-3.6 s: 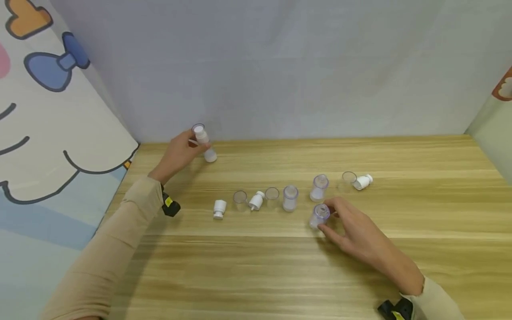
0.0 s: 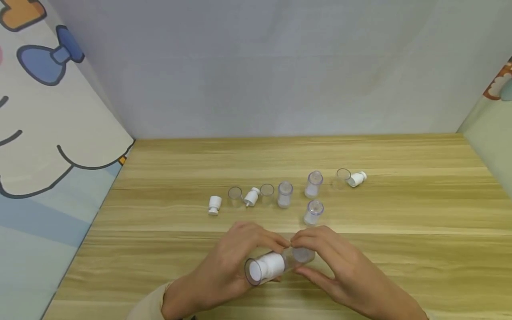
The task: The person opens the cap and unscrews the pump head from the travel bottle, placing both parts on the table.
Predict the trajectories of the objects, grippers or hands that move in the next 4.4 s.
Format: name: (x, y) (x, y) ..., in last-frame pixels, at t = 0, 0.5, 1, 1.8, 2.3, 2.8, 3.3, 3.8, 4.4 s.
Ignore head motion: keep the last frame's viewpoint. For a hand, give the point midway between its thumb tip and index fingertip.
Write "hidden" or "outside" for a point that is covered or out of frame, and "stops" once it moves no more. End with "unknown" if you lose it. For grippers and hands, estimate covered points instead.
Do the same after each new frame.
clear travel bottle body: (296, 258) (298, 255) (297, 254) (300, 250) (300, 252) (321, 240) (320, 236) (318, 234) (321, 237)
white pump head: (267, 268) (266, 262) (263, 249) (264, 242) (265, 248) (284, 238) (287, 236) (291, 233) (296, 236)
clear plastic cap: (260, 270) (259, 262) (259, 249) (262, 244) (263, 247) (238, 232) hidden hidden hidden
left hand: (277, 259) (273, 259) (273, 255) (273, 249) (271, 252) (247, 235) (232, 211) (207, 193) (201, 191)
right hand: (289, 253) (289, 250) (286, 249) (288, 246) (288, 249) (308, 238) (307, 234) stops

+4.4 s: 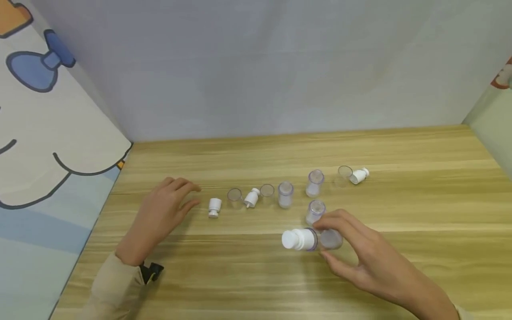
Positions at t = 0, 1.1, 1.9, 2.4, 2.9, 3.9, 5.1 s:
clear travel bottle body: (324, 239) (322, 245) (322, 244) (321, 244) (316, 244) (307, 261) (302, 267)
white pump head: (298, 239) (296, 246) (296, 244) (290, 241) (284, 243) (277, 263) (266, 266)
left hand: (200, 194) (205, 197) (200, 196) (210, 200) (252, 222) (275, 254) (267, 259)
right hand: (308, 235) (307, 241) (306, 241) (305, 240) (300, 241) (292, 255) (293, 261)

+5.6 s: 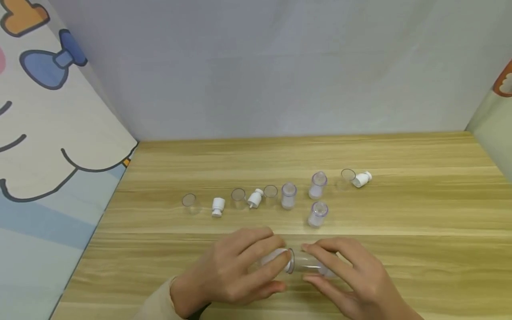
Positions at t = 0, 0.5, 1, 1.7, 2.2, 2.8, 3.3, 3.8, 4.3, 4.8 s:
white pump head: (276, 260) (285, 261) (283, 262) (279, 265) (273, 270) (276, 266) (275, 264) (278, 267) stops
left hand: (284, 265) (282, 267) (280, 267) (278, 261) (272, 259) (283, 259) (281, 263) (276, 263) (278, 264) (287, 262)

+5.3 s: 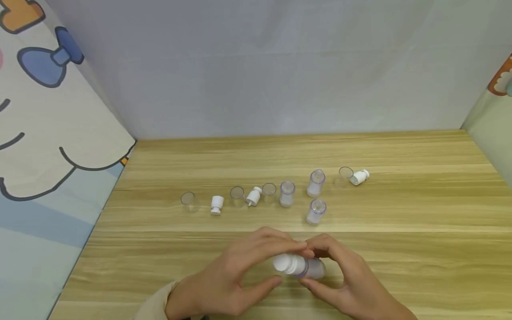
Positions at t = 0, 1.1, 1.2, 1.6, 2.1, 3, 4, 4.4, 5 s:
white pump head: (289, 264) (282, 265) (278, 262) (266, 252) (267, 233) (263, 213) hidden hidden hidden
left hand: (289, 256) (284, 262) (283, 259) (275, 239) (272, 226) (262, 209) (259, 206) stops

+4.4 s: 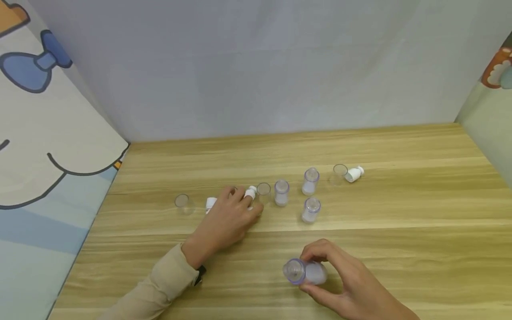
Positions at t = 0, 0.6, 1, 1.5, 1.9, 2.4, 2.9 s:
clear travel bottle body: (304, 272) (306, 271) (309, 264) (322, 246) (342, 225) (345, 210) (341, 206)
left hand: (254, 208) (251, 205) (249, 207) (235, 213) (230, 220) (223, 227) (218, 230)
right hand: (295, 267) (296, 266) (300, 259) (314, 244) (331, 226) (336, 210) (331, 204)

